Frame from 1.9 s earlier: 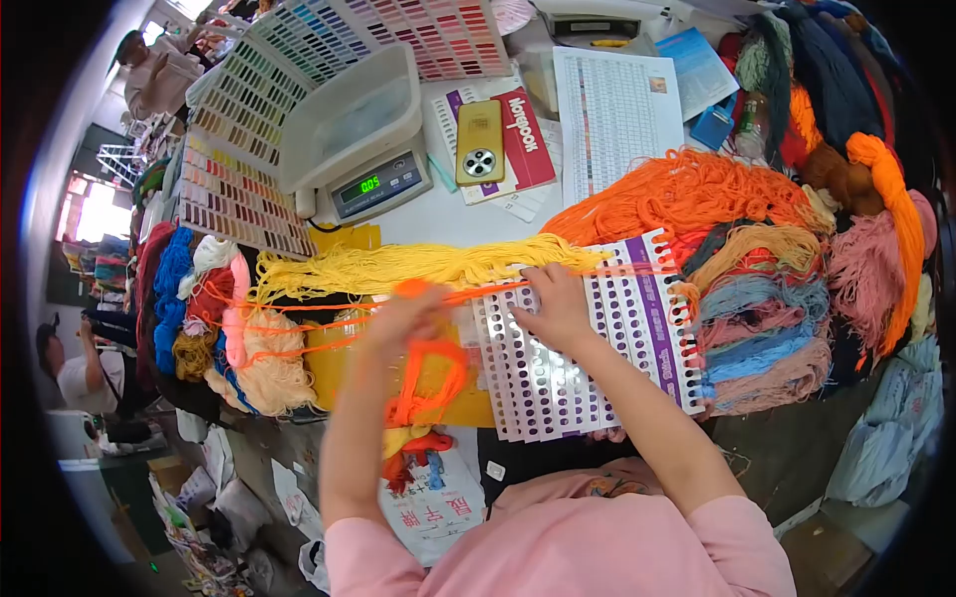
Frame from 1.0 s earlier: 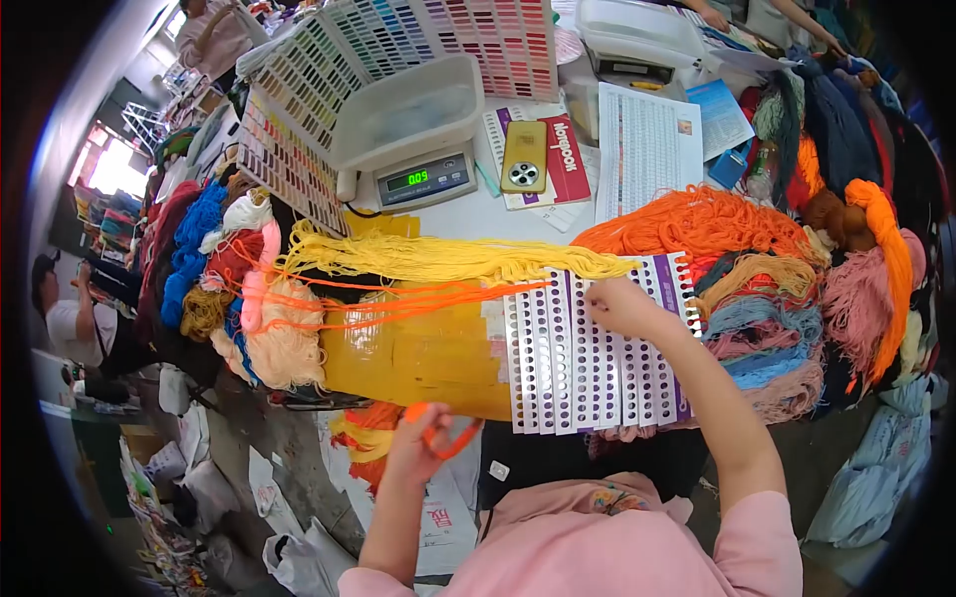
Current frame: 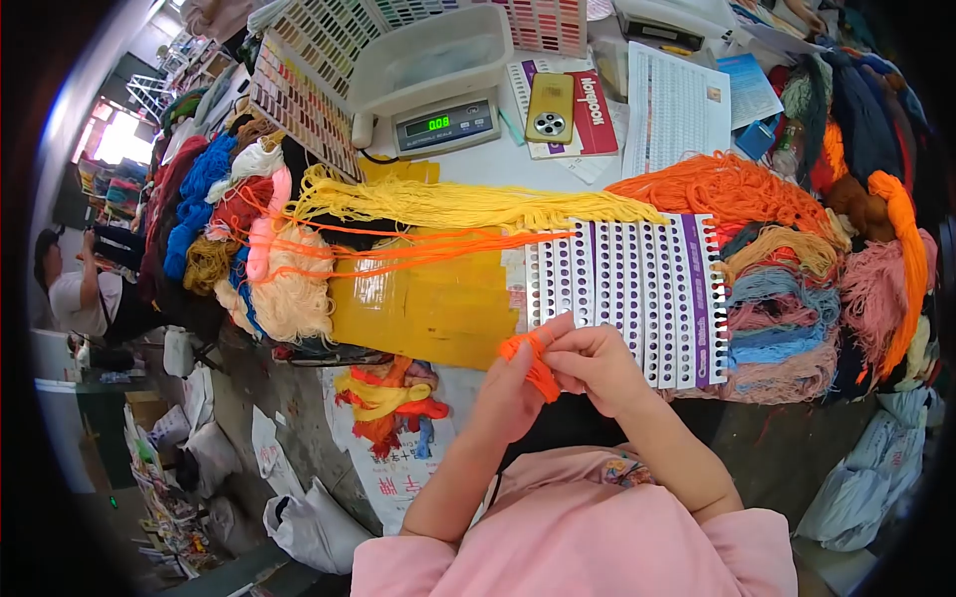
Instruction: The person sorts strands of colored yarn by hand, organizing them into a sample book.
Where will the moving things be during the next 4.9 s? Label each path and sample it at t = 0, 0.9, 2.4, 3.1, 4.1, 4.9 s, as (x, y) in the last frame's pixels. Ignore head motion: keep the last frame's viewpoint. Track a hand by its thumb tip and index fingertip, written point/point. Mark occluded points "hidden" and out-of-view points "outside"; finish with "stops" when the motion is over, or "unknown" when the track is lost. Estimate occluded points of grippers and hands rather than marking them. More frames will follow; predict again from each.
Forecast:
bright orange yarn bundle: (535, 366) (483, 359) (543, 302) (354, 302) (393, 343) (528, 372)
orange yarn strand: hidden (644, 324) (687, 234) (432, 233) hidden hidden
left hand: (517, 337)/(563, 327) (417, 334)/(412, 339) (578, 225)/(584, 222) (274, 215)/(278, 216) (428, 268)/(438, 261) (514, 345)/(560, 325)
right hand: (551, 358)/(545, 362) (719, 285)/(716, 293) (606, 251)/(611, 232) (595, 254)/(606, 226) (523, 288)/(520, 279) (569, 360)/(560, 366)

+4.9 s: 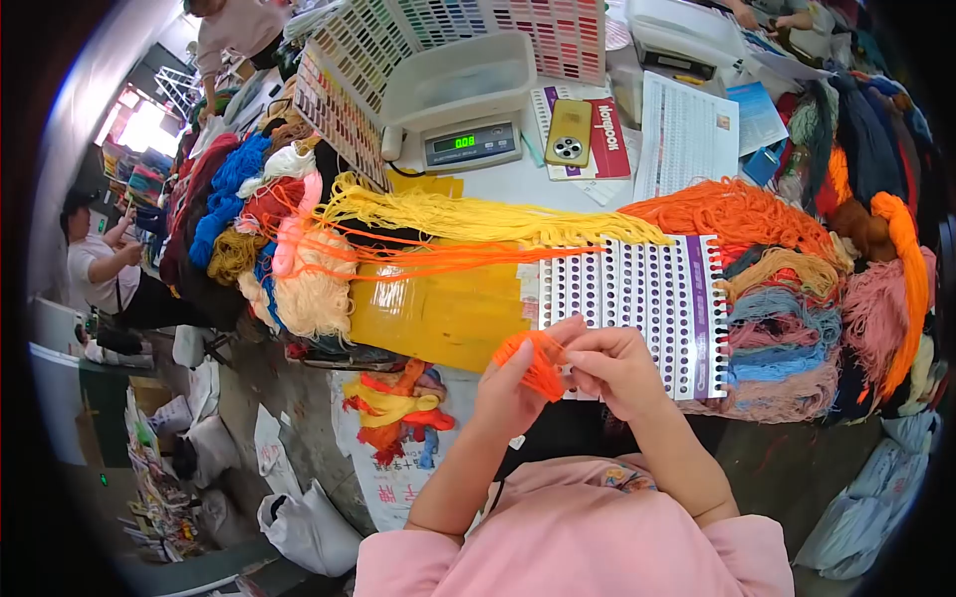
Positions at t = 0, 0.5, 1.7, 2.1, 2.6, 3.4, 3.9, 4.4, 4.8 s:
bright orange yarn bundle: (536, 366) (540, 365) (581, 291) (577, 297) (587, 306) (322, 310) (264, 352) (306, 384) (320, 365)
left hand: (525, 339)/(567, 326) (532, 337)/(567, 326) (628, 250)/(623, 259) (624, 250)/(623, 256) (629, 246)/(633, 249) (241, 239)/(275, 217) (281, 337)/(285, 285) (234, 340)/(242, 333) (333, 329)/(347, 327)
right hand: (575, 356)/(566, 361) (567, 359)/(561, 359) (648, 260)/(649, 256) (627, 278)/(638, 250) (646, 265)/(646, 250) (624, 276)/(638, 244) (311, 370)/(299, 345) (378, 402)/(386, 396) (437, 385)/(425, 366)

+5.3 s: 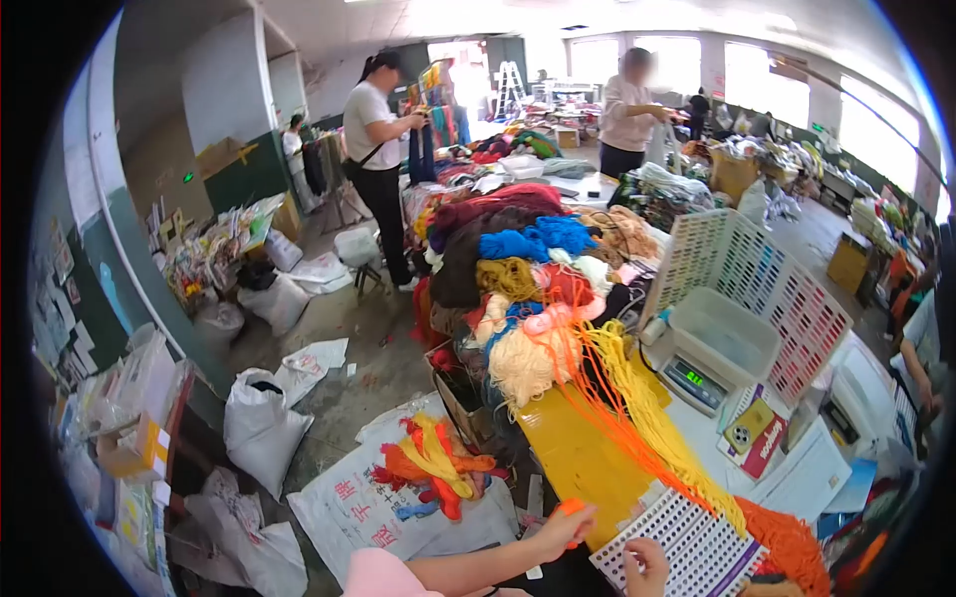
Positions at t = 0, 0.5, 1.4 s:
bright orange yarn bundle: (572, 518) (637, 549) (676, 534)
left hand: (592, 507)/(602, 515) (661, 542)/(672, 546) (689, 532)/(696, 539)
right hand: (627, 557)/(630, 544) (662, 558)/(654, 558) (700, 553)/(692, 550)

